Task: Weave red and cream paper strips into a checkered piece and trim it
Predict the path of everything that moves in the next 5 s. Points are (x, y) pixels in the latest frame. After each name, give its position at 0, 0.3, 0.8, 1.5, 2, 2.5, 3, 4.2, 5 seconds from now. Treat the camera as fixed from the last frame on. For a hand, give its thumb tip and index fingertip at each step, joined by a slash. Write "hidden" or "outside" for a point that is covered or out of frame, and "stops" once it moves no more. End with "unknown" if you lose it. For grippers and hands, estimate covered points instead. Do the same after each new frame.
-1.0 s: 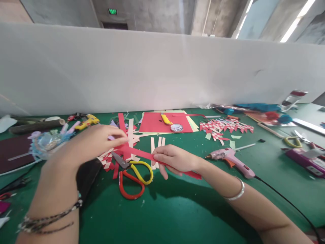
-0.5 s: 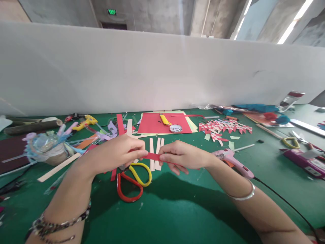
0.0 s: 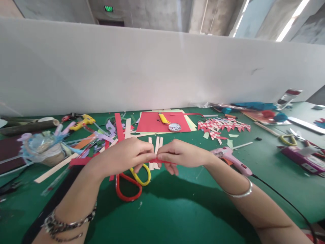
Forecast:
long red paper strip: (127, 161) (153, 152) (135, 141) (123, 147) (157, 132) (158, 134) (158, 146) (149, 143) (135, 148)
left hand: (151, 159)/(137, 170) (152, 153)/(141, 163) (123, 143)/(111, 153) (147, 146)/(143, 154) (121, 133)/(119, 141) (123, 133)/(122, 138) (152, 148)/(139, 156) (133, 146)/(130, 148) (146, 144)/(140, 157)
right hand: (151, 160)/(157, 171) (156, 154)/(159, 160) (177, 128)/(176, 133) (157, 147)/(163, 152) (180, 127)/(191, 135) (174, 135)/(174, 136) (153, 146)/(157, 153) (171, 134)/(170, 140) (164, 137)/(170, 145)

